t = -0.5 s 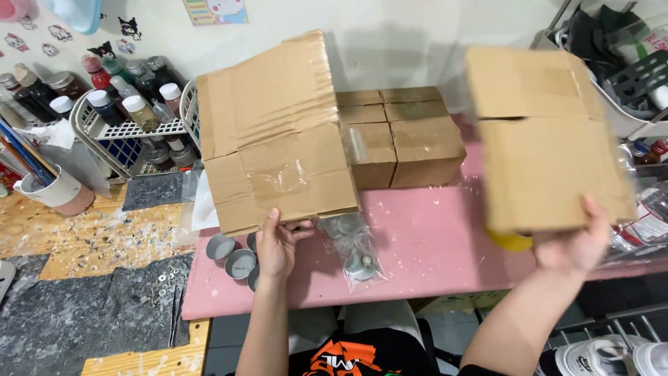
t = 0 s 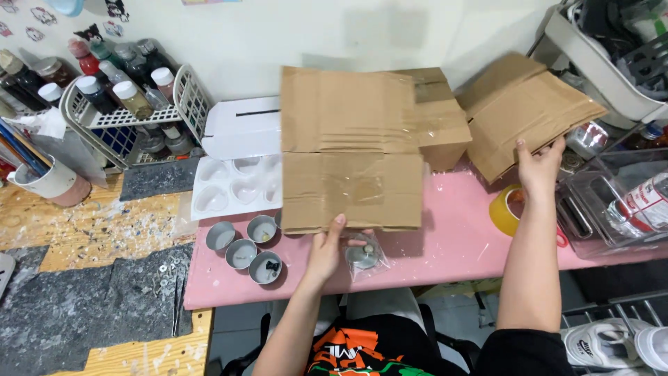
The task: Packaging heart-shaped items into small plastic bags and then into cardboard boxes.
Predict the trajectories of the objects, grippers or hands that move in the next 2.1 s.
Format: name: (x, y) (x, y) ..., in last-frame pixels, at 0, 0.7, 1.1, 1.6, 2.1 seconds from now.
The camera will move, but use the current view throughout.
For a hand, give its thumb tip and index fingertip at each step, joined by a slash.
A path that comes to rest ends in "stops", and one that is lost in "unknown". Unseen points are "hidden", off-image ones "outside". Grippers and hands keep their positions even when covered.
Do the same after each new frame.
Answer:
brown cardboard box with clear tape: (352, 151) (450, 187) (487, 219) (482, 191) (477, 202)
left hand: (337, 214)/(358, 215) (391, 209)/(385, 190) (449, 222)/(442, 168) (430, 211)/(421, 166) (442, 231)/(443, 201)
right hand: (519, 141)/(552, 126) (512, 173)/(533, 139) (516, 211)/(528, 194) (525, 223)/(547, 187) (525, 223)/(550, 188)

